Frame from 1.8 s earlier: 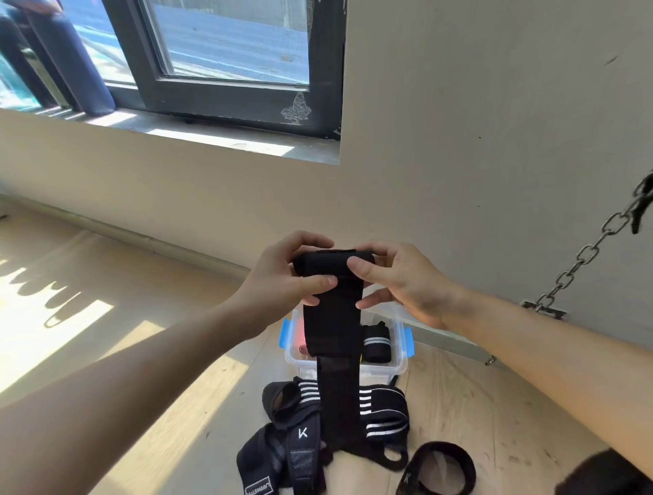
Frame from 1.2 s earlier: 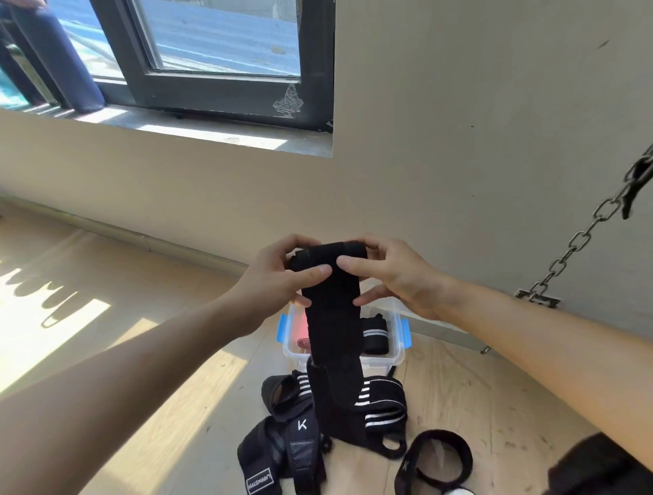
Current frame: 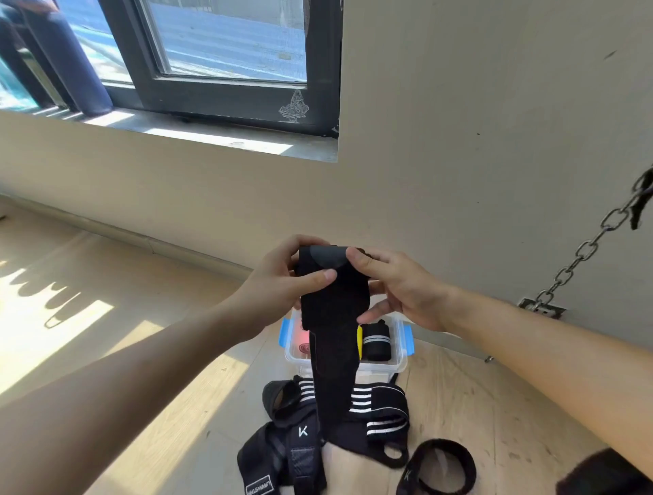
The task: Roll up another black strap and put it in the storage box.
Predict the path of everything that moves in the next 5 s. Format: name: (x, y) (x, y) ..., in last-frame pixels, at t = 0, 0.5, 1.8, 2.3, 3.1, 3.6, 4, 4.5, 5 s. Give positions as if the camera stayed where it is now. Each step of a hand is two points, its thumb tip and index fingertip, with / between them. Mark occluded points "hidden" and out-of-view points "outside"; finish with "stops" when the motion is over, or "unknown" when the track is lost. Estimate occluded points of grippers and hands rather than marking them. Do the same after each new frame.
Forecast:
black strap with yellow XUEYING lettering: (334, 296) (339, 298) (336, 300) (337, 297) (335, 293) (342, 285) (341, 285) (341, 278) (349, 277)
left hand: (331, 274)/(330, 250) (338, 251)/(344, 265) (337, 266)/(337, 258) (335, 293)/(331, 246) (329, 261)/(329, 253) (334, 285)/(330, 242) (338, 257)/(347, 259) (332, 249)/(329, 238) (345, 275)/(328, 237)
right hand: (346, 252)/(330, 262) (346, 276)/(342, 249) (345, 287)/(340, 251) (350, 266)/(338, 257) (348, 286)/(343, 248) (353, 250)/(336, 255) (352, 259)/(346, 240) (352, 262)/(343, 243) (356, 237)/(343, 249)

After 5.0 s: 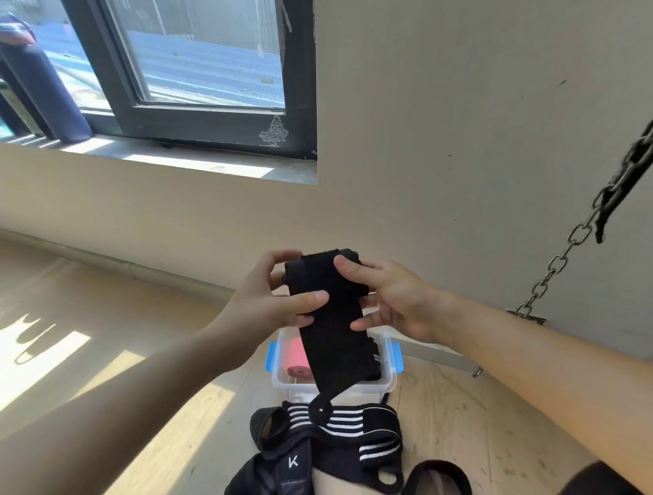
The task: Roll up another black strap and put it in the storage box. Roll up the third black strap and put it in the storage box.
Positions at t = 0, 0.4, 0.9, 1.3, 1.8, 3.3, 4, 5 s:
black strap with yellow XUEYING lettering: (330, 301) (324, 303) (320, 296) (325, 313) (319, 342) (304, 378) (304, 383) (304, 383)
black LARA STAR strap: (249, 480) (249, 480) (249, 480) (249, 480) (249, 480) (249, 480) (249, 480) outside
left hand: (325, 299)/(308, 260) (313, 268)/(323, 289) (316, 318)/(303, 269) (309, 319)/(313, 302) (313, 352)/(311, 326) (288, 383)/(272, 358) (278, 445)/(264, 412) (267, 477)/(268, 478)
right hand: (335, 260)/(323, 273) (337, 287)/(332, 260) (336, 273)/(326, 284) (340, 324)/(334, 294) (329, 355)/(318, 325) (319, 381)/(317, 381) (336, 460)/(325, 434) (338, 470)/(328, 447)

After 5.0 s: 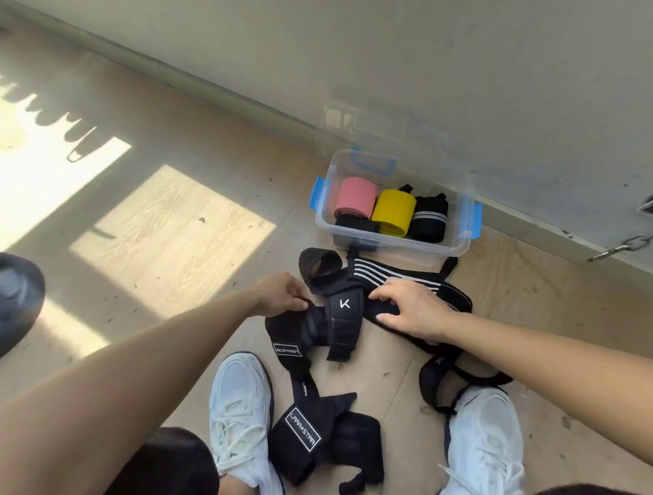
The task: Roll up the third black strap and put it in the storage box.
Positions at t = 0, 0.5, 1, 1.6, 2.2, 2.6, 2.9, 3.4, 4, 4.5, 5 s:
black LARA STAR strap: (290, 339) (365, 297) (455, 245) (457, 168) (465, 102) (422, 106) (399, 202) (463, 283) (538, 315) (472, 391) (484, 404)
black LARA STAR strap: (321, 437) (321, 437) (321, 437) (321, 437) (321, 437) (321, 437) (321, 437) (321, 437) (321, 437) (321, 437) (326, 452)
left hand: (304, 305)/(304, 306) (341, 278)/(339, 282) (398, 252)/(398, 232) (396, 113)/(398, 102) (386, 141)/(422, 33) (339, 155)/(359, 127) (362, 178)/(378, 166) (413, 228)/(424, 214) (446, 251)/(458, 247) (367, 368)/(352, 353) (316, 422)/(301, 393)
right hand: (377, 315)/(369, 293) (369, 268)/(381, 266) (481, 204)/(497, 200) (524, 180)/(511, 167) (475, 171)/(490, 122) (523, 151)/(545, 112) (529, 250)/(510, 221) (467, 235)/(480, 224) (454, 288)/(439, 250) (433, 351)/(411, 322) (433, 354)/(412, 326)

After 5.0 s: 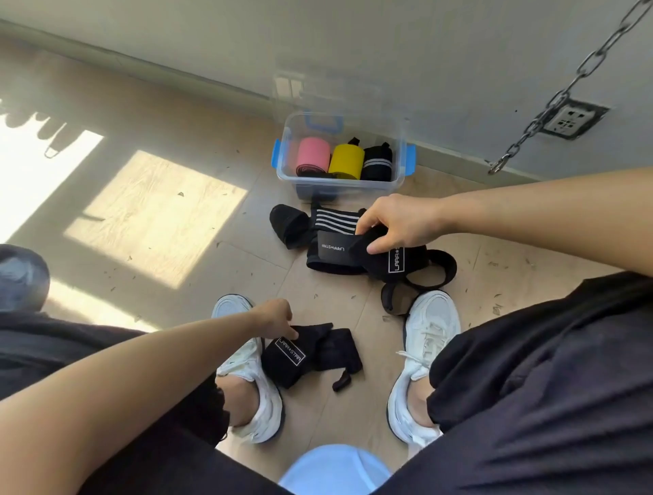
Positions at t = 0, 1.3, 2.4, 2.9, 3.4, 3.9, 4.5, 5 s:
black LARA STAR strap: (386, 257) (385, 177) (426, 136) (378, 176) (376, 179) (376, 168) (372, 168) (373, 151)
black LARA STAR strap: (306, 352) hidden (180, 55) hidden (123, 41) hidden (125, 35) hidden
left hand: (297, 335)/(283, 318) (306, 160)/(305, 161) (290, 136)/(319, 136) (313, 150)/(330, 169) (320, 170)/(331, 167) (328, 173)/(327, 158) (304, 163)/(293, 173) (321, 137)/(292, 164)
right hand: (365, 248)/(352, 235) (361, 119)/(334, 123) (393, 94)/(389, 106) (340, 146)/(354, 158) (339, 153)/(345, 123) (331, 150)/(353, 147) (359, 160)/(366, 161) (358, 115)/(379, 116)

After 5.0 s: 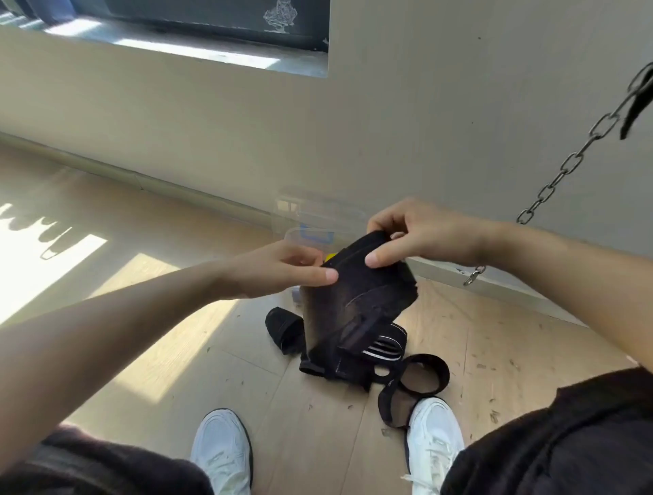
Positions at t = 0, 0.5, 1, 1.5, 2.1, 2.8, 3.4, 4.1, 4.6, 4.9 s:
black LARA STAR strap: (380, 286) (385, 313) (335, 325) (352, 338) (335, 334) (340, 329) (334, 330) (338, 332) stops
black LARA STAR strap: (329, 311) (334, 285) (343, 235) (344, 228) (340, 196) (338, 202) (331, 205) (340, 207) (336, 205) (342, 205)
left hand: (338, 275)/(308, 290) (338, 252)/(330, 262) (324, 213)/(331, 209) (320, 192)/(326, 192) (325, 141)/(328, 119) (322, 142)/(331, 148) (326, 162)/(326, 147) (333, 155)/(335, 173) (335, 168)/(331, 156) (339, 175)/(336, 167)
right hand: (369, 262)/(383, 260) (371, 295)/(361, 277) (357, 225)/(351, 216) (356, 188)/(341, 177) (341, 134)/(334, 144) (351, 149)/(340, 136) (355, 143)/(344, 158) (354, 171)/(345, 150) (355, 152)/(341, 164) (353, 167)/(347, 160)

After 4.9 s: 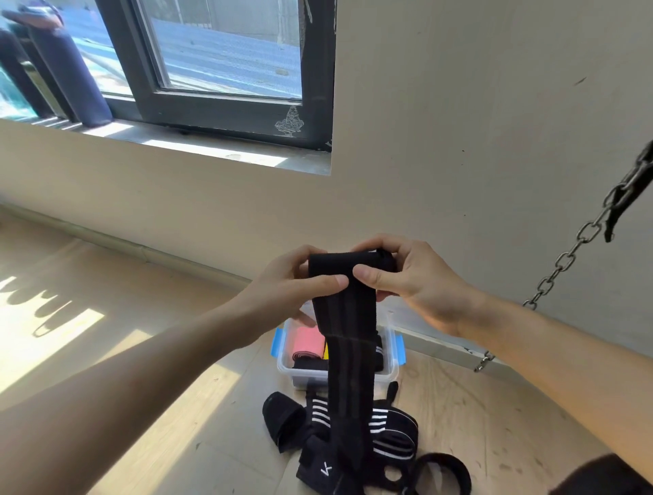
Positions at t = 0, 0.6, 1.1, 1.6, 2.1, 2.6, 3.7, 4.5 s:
black LARA STAR strap: (350, 457) (342, 456) (350, 451) (342, 445) (341, 444) (340, 442) (338, 431) (324, 416)
black LARA STAR strap: (347, 306) (339, 308) (345, 305) (334, 302) (342, 302) (336, 301) (340, 302) (341, 297)
left hand: (344, 279)/(341, 268) (336, 280)/(336, 266) (339, 265)/(346, 270) (331, 283)/(332, 255) (337, 266)/(341, 268) (336, 273)/(335, 255) (337, 285)/(333, 256) (337, 282)/(337, 263)
right hand: (357, 271)/(351, 262) (357, 265)/(345, 267) (358, 278)/(354, 258) (354, 268)/(346, 258) (357, 284)/(352, 258) (356, 262)/(337, 265) (360, 271)/(348, 265) (357, 294)/(350, 248)

